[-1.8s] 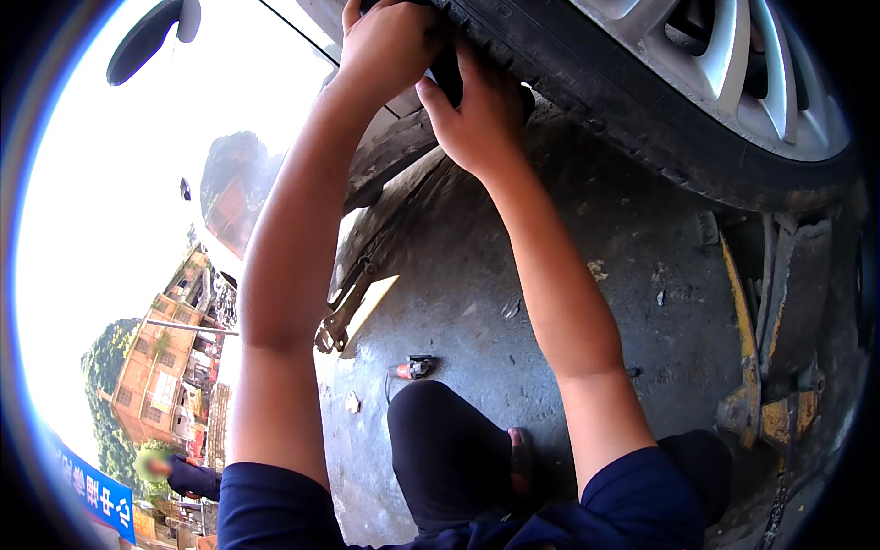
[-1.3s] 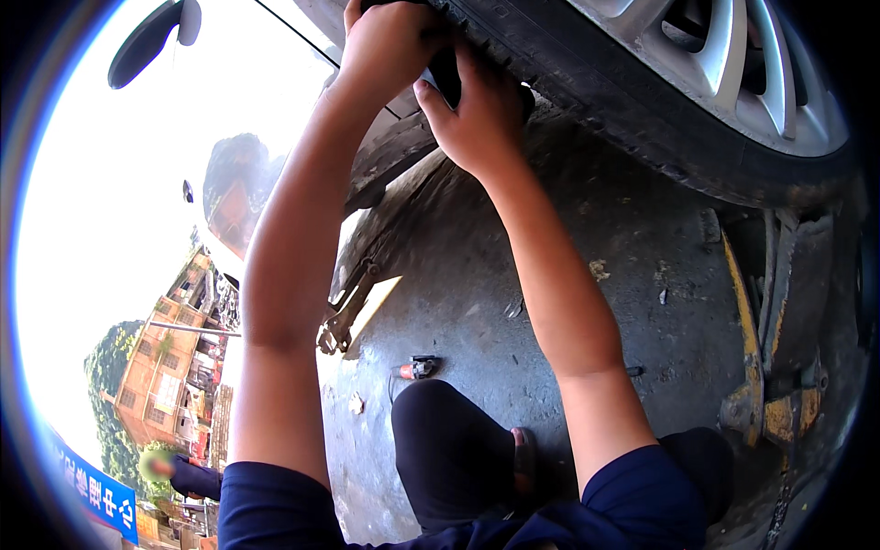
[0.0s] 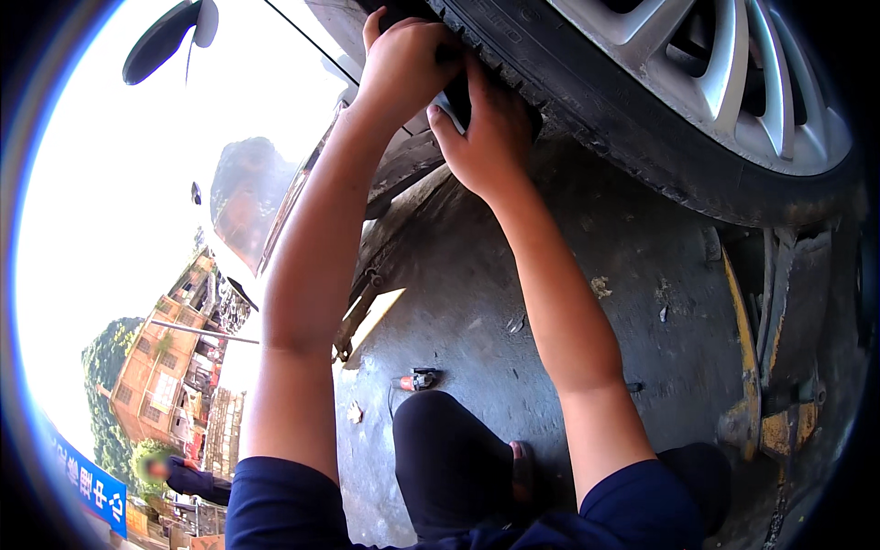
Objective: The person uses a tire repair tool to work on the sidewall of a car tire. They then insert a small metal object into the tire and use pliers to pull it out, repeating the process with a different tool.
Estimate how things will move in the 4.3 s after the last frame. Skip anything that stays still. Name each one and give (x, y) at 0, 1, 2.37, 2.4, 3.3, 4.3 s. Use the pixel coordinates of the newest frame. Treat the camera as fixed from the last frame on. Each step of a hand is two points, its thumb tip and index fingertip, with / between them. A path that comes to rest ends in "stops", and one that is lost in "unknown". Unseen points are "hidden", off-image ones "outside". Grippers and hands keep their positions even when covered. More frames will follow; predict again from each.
small metal socket bit: hidden hidden (461, 69) (460, 73) (569, 335) hidden
left hand: (451, 59)/(449, 56) (455, 59)/(449, 57) (450, 74)/(449, 61) (449, 78)/(450, 64) (574, 343)/(573, 337) (568, 406)/(573, 405)
right hand: (436, 112)/(471, 52) (440, 113)/(470, 53) (442, 135)/(474, 73) (442, 141)/(475, 78) (569, 334)/(575, 331) (567, 360)/(570, 361)

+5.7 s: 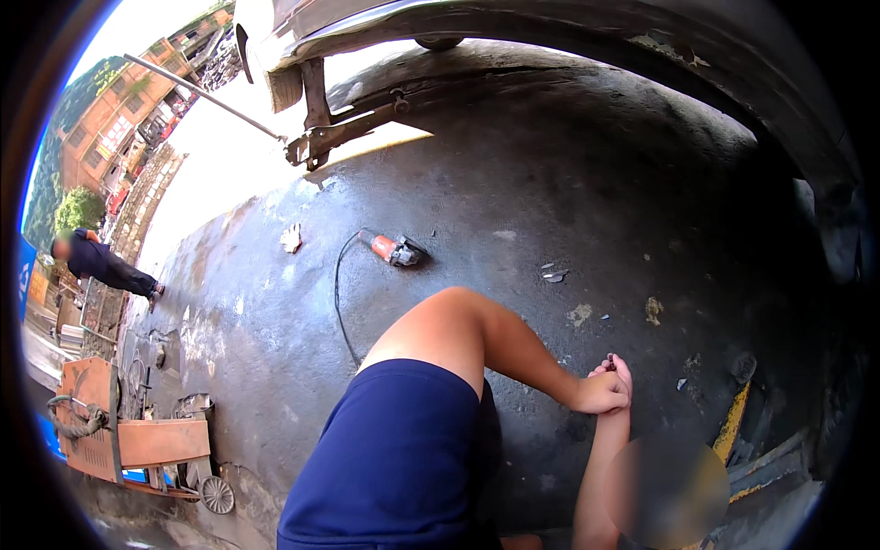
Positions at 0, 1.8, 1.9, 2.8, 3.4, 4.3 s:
small metal socket bit: (610, 360) hidden hidden (814, 266) (826, 236) (839, 187)
left hand: (623, 400)/(611, 410) (582, 332)/(570, 330) (571, 336)/(563, 330) (579, 429)/(588, 403) (577, 443)/(584, 419) (595, 435)/(600, 418)
right hand: (617, 353)/(612, 356) (623, 372)/(620, 374) (624, 374)/(623, 378) (818, 278)/(810, 261) (840, 213)/(827, 192) (843, 188)/(828, 169)

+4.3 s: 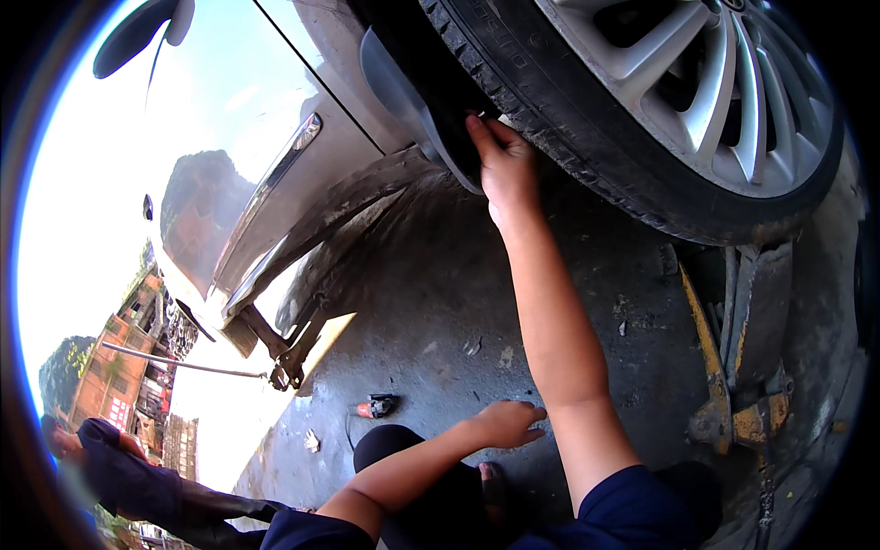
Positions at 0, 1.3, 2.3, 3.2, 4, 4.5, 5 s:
ratchet wrench with dark handle: (584, 406) (584, 406) (584, 406) (584, 406) (584, 406) (563, 411) (473, 298)
small metal socket bit: (481, 117) hidden hidden hidden hidden (470, 322) (429, 310)
left hand: (539, 430)/(538, 416) (493, 147)/(485, 120) (495, 145)/(485, 121) (460, 136)/(454, 135) (481, 112)/(479, 111) (477, 327)/(476, 312) (426, 314)/(428, 311)
right hand: (473, 119)/(469, 119) (476, 125)/(477, 106) (499, 115)/(486, 104) (472, 156)/(482, 126) (534, 378)/(533, 375) (572, 407)/(572, 404) (479, 312)/(471, 291)

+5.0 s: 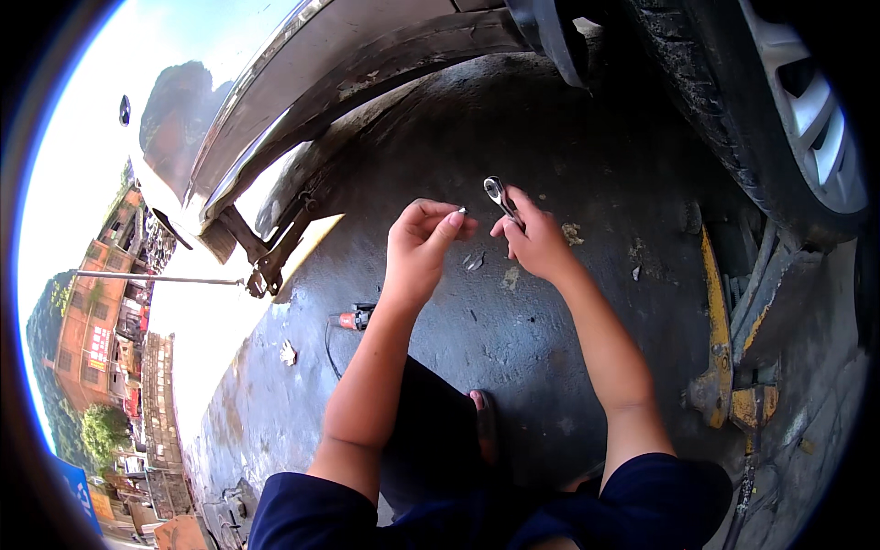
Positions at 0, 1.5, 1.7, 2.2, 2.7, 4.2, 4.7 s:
ratchet wrench with dark handle: (507, 206) (448, 224) (452, 226) (477, 216) (474, 220) (545, 174) (666, 79)
small metal socket bit: (461, 212) (449, 219) (450, 218) (459, 209) (460, 214) (465, 168) (593, 36)
left hand: (456, 216)/(458, 213) (441, 220)/(442, 224) (446, 220)/(446, 224) (452, 215)/(455, 211) (456, 223)/(458, 219) (435, 204)/(443, 186) (494, 227)/(505, 228)
right hand: (510, 224)/(502, 198) (479, 238)/(464, 199) (480, 239)/(466, 199) (482, 227)/(476, 191) (487, 229)/(477, 196) (547, 219)/(533, 215) (630, 122)/(604, 117)

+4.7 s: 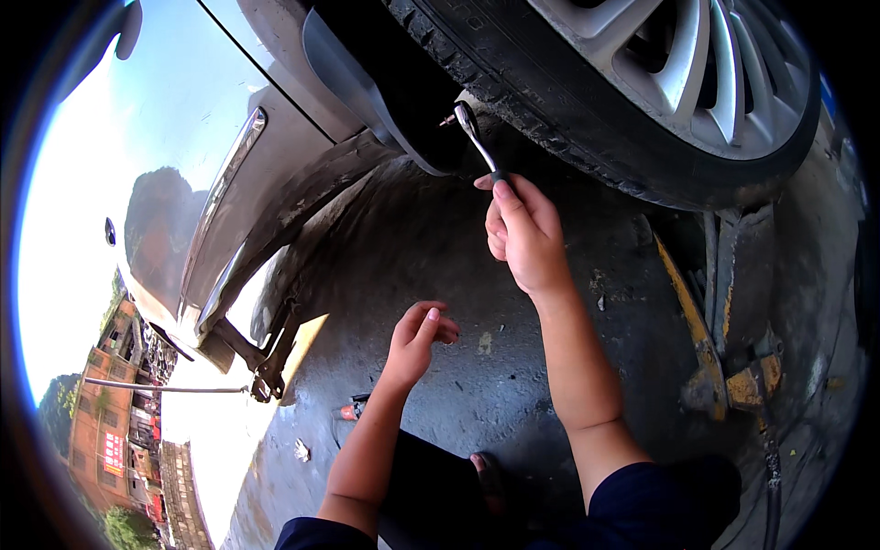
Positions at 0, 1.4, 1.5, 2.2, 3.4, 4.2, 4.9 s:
ratchet wrench with dark handle: (484, 151) (472, 131) (472, 131) (464, 131) (473, 132) (472, 124) (475, 131)
small metal socket bit: (450, 120) (439, 94) (439, 94) (437, 95) (435, 102) (442, 88) (440, 91)
left hand: (432, 310)/(445, 307) (450, 325)/(458, 324) (450, 326)/(458, 324) (455, 332)/(463, 330) (475, 356)/(475, 352) (476, 372)/(473, 367) (476, 381)/(471, 371)
right hand: (503, 186)/(481, 190) (484, 158)/(466, 173) (484, 157)/(465, 171) (457, 162)/(463, 189) (473, 158)/(480, 166) (476, 180)/(478, 173) (475, 183)/(484, 188)

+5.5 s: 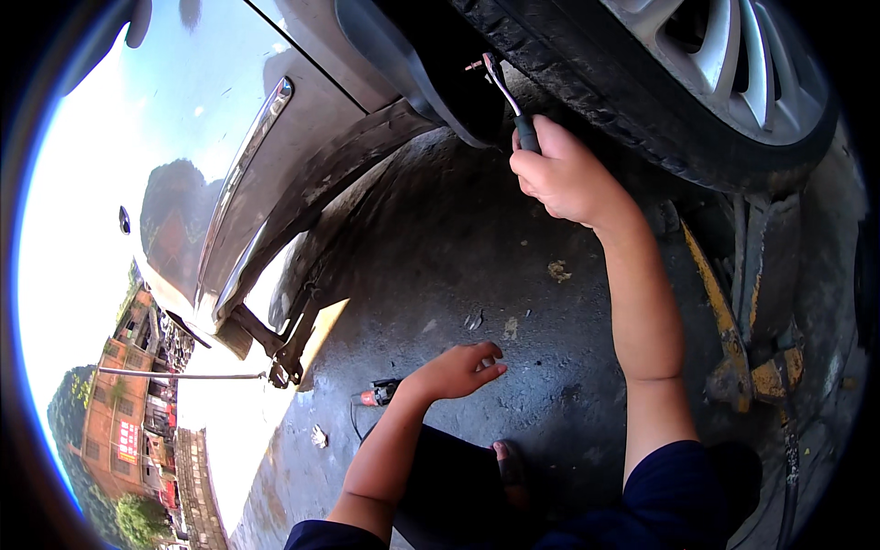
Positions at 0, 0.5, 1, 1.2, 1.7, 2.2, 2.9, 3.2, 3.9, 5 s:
left hand: (503, 368)/(497, 358) (511, 374)/(505, 361) (504, 371)/(497, 359) (509, 372)/(502, 359) (509, 376)/(501, 360) (514, 377)/(507, 361) (520, 375)/(512, 360) (517, 376)/(509, 362) (524, 379)/(517, 364) (522, 384)/(516, 369)
right hand: (515, 159)/(524, 160) (511, 163)/(517, 157) (505, 171)/(519, 165) (499, 163)/(519, 162) (498, 173)/(518, 173) (513, 141)/(523, 116) (519, 134)/(530, 107) (494, 185)/(511, 176) (488, 172)/(504, 173) (517, 125)/(528, 105)

